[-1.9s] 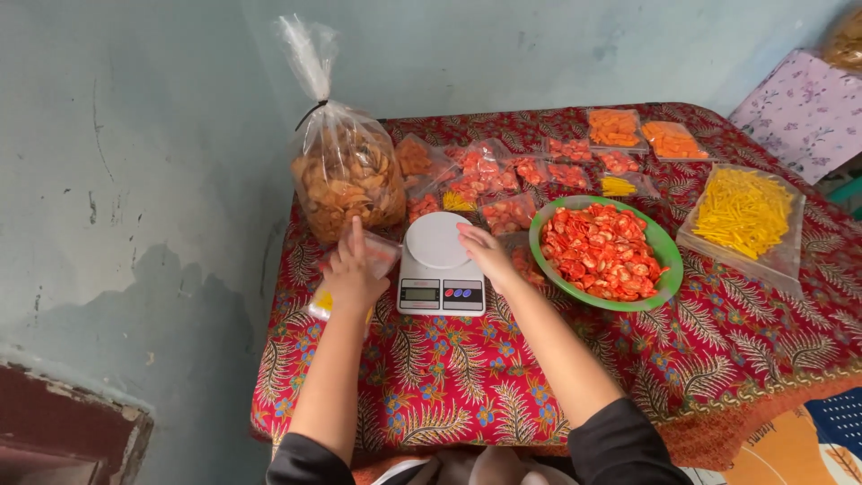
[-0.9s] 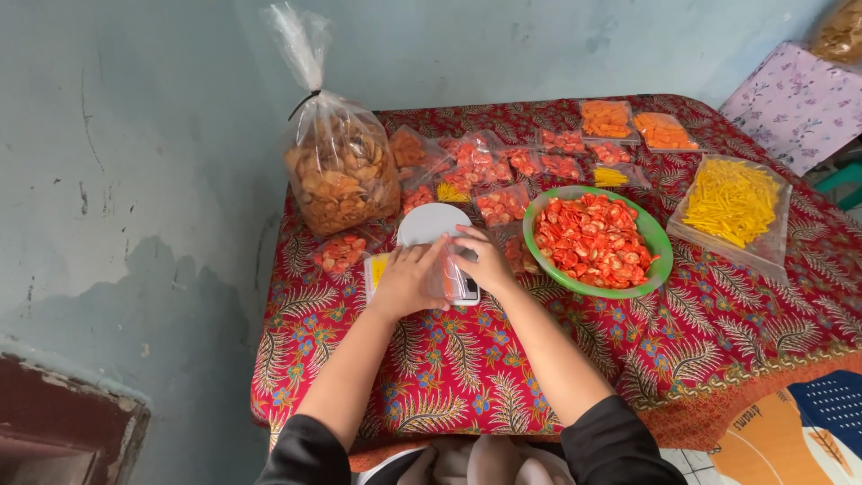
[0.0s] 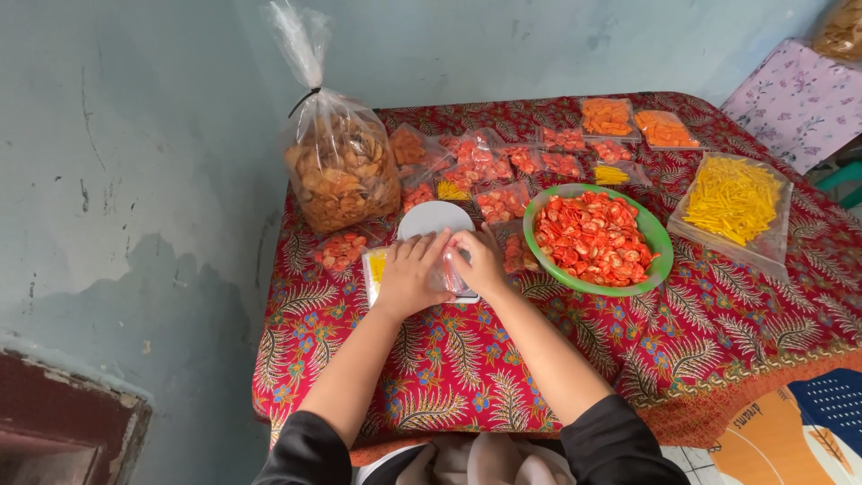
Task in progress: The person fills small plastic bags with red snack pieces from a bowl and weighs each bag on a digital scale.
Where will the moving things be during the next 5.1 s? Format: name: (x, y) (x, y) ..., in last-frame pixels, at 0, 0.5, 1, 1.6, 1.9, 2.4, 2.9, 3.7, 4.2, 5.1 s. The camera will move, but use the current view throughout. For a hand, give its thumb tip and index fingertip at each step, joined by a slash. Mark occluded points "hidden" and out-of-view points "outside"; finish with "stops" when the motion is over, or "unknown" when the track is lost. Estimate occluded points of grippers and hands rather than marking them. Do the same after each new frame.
pack of zip bags with yellow label: (412, 272) (412, 272) (412, 273) (333, 279) stops
white digital scale: (438, 251) (438, 251) (438, 251) (438, 251) (438, 251) (436, 252) (445, 219) (440, 236) (439, 245) (448, 257)
small clear zip bag: hidden hidden (454, 262) (476, 224) (495, 216) (497, 237) (513, 201) (498, 207) (493, 216) (502, 224)
left hand: (451, 304)/(448, 229) (449, 298)/(447, 229) (450, 296)/(448, 230) (372, 256)/(333, 216) (414, 263)/(391, 219) (426, 267)/(391, 250) (422, 246)/(401, 223) (410, 243)/(397, 229) (450, 263)/(388, 230) (472, 289)/(443, 264)
right hand: (447, 251)/(449, 245) (445, 257)/(449, 253) (455, 244)/(456, 239) (496, 219)/(504, 216) (485, 222)/(493, 223) (487, 225)/(483, 231) (516, 212)/(506, 227) (500, 213)/(485, 220) (497, 225)/(482, 234) (501, 236)/(485, 236)

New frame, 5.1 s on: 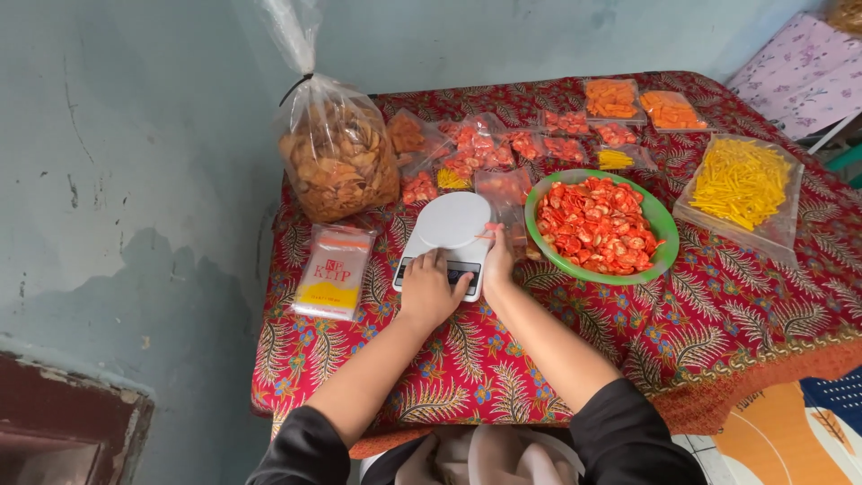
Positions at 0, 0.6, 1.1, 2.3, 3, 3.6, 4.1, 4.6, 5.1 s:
small clear zip bag: (501, 212) (492, 216) (476, 217) (450, 229) (432, 226) (429, 237) (433, 248) (433, 257) (417, 251)
left hand: (471, 277)/(441, 253) (419, 231)/(422, 255) (385, 231)/(394, 221) (447, 255)/(435, 226) (410, 234)/(401, 214) (419, 236)/(408, 211) (419, 236)/(429, 223) (436, 261)/(424, 223) (423, 252)/(407, 221)
right hand: (501, 224)/(484, 224) (497, 219)/(483, 226) (483, 217)/(466, 223) (456, 231)/(454, 210) (476, 216)/(471, 212) (509, 212)/(459, 210) (501, 211)/(455, 213) (493, 210)/(455, 215) (421, 283)/(427, 267)

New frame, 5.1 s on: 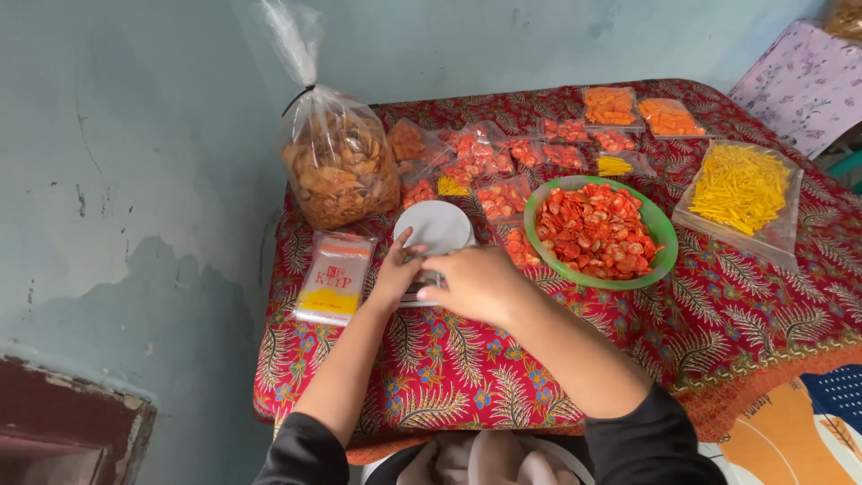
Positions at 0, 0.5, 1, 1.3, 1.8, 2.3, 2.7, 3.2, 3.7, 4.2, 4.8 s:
small clear zip bag: (419, 259) (421, 262) (420, 260) (420, 258) (423, 260) (435, 257) (437, 246) (435, 242) (433, 240) stops
left hand: (425, 259)/(409, 229) (427, 260)/(408, 235) (423, 261)/(404, 233) (419, 264)/(402, 231) (414, 255)/(397, 228) (432, 255)/(429, 243) (427, 254)/(433, 247) (427, 254)/(430, 250) stops

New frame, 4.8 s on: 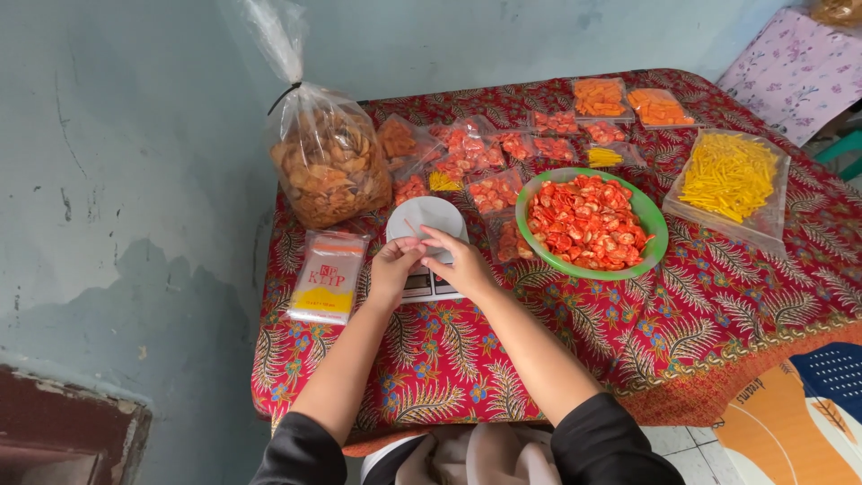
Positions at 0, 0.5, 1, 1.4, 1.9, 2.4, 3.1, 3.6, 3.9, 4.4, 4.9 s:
left hand: (420, 248)/(417, 242) (422, 248)/(415, 240) (427, 252)/(429, 244) (425, 248)/(424, 243) (426, 252)/(423, 242) (430, 250)/(427, 243) (428, 251)/(424, 247) (428, 249)/(419, 244) (428, 251)/(420, 242) (430, 260)/(427, 238) (435, 261)/(426, 240)
right hand: (425, 262)/(421, 228) (445, 236)/(433, 217) (448, 233)/(440, 213) (436, 250)/(437, 222) (445, 243)/(440, 226) (461, 225)/(455, 232) (432, 250)/(430, 239) (423, 268)/(425, 245) (439, 247)/(435, 235) (439, 244)/(435, 237) (443, 247)/(429, 243)

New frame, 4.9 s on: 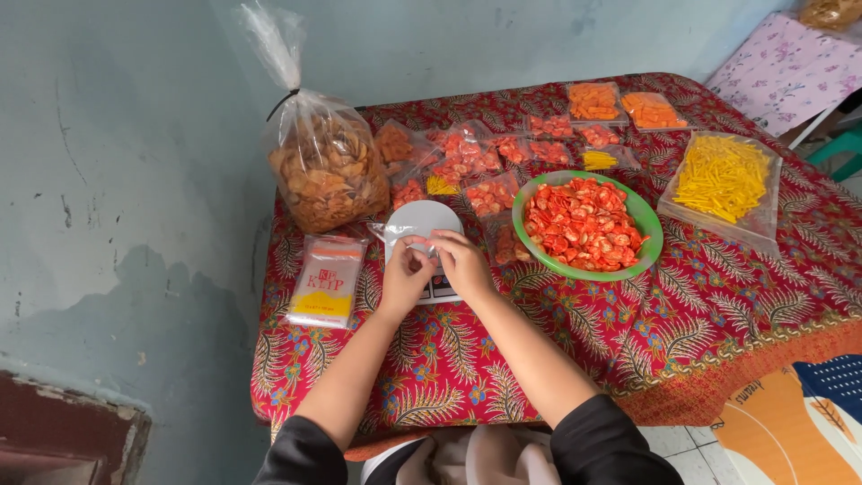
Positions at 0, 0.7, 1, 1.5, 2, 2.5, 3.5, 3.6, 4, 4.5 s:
small clear zip bag: (404, 240) (416, 244) (419, 246) (411, 241) (419, 244) (402, 247) (401, 252) (401, 253) (411, 254) (424, 257)
red snack piece: hidden hidden hidden hidden hidden hidden hidden (536, 211) (464, 227) (432, 254)
left hand: (432, 262)/(424, 242) (392, 232)/(398, 237) (393, 234)/(394, 238) (378, 236)/(385, 233) (451, 287)/(407, 212) (432, 271)/(416, 231) (447, 283)/(413, 221) (446, 284)/(412, 223) (447, 287)/(418, 232) (453, 278)/(417, 235)
right hand: (440, 248)/(426, 244) (434, 245)/(430, 236) (434, 244)/(439, 233) (435, 250)/(436, 221) (432, 257)/(429, 222) (482, 217)/(477, 207) (535, 218)/(533, 213) (532, 211)/(531, 207) (460, 228)/(463, 216) (430, 257)/(433, 250)

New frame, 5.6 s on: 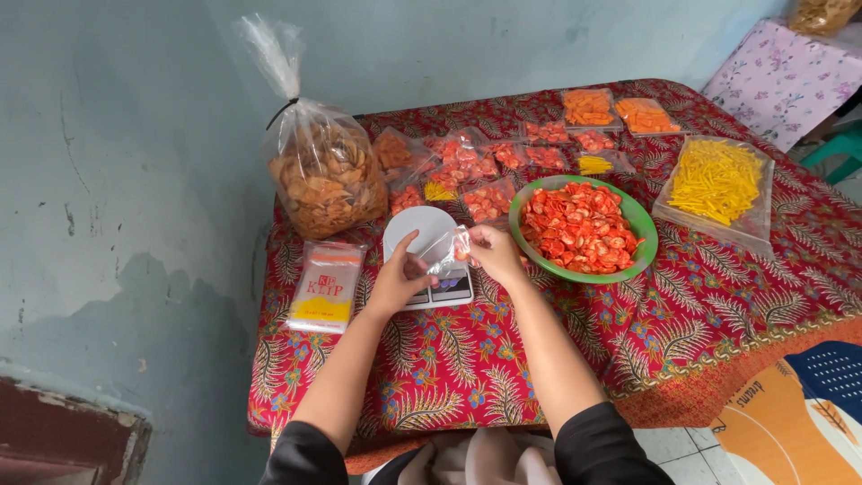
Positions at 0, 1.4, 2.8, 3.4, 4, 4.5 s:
small clear zip bag: (442, 252) (430, 261) (417, 258) (419, 258) (421, 259) (431, 263)
red snack piece: hidden hidden hidden hidden (561, 227) (447, 256)
left hand: (436, 282)/(417, 233) (449, 278)/(433, 245) (445, 280)/(427, 245) (447, 278)/(429, 247) (448, 279)/(428, 250) (459, 281)/(425, 246)
right hand: (463, 245)/(462, 238) (440, 263)/(443, 244) (551, 237)/(562, 220) (545, 236)/(558, 228) (561, 226)/(563, 221) (450, 255)/(451, 247)

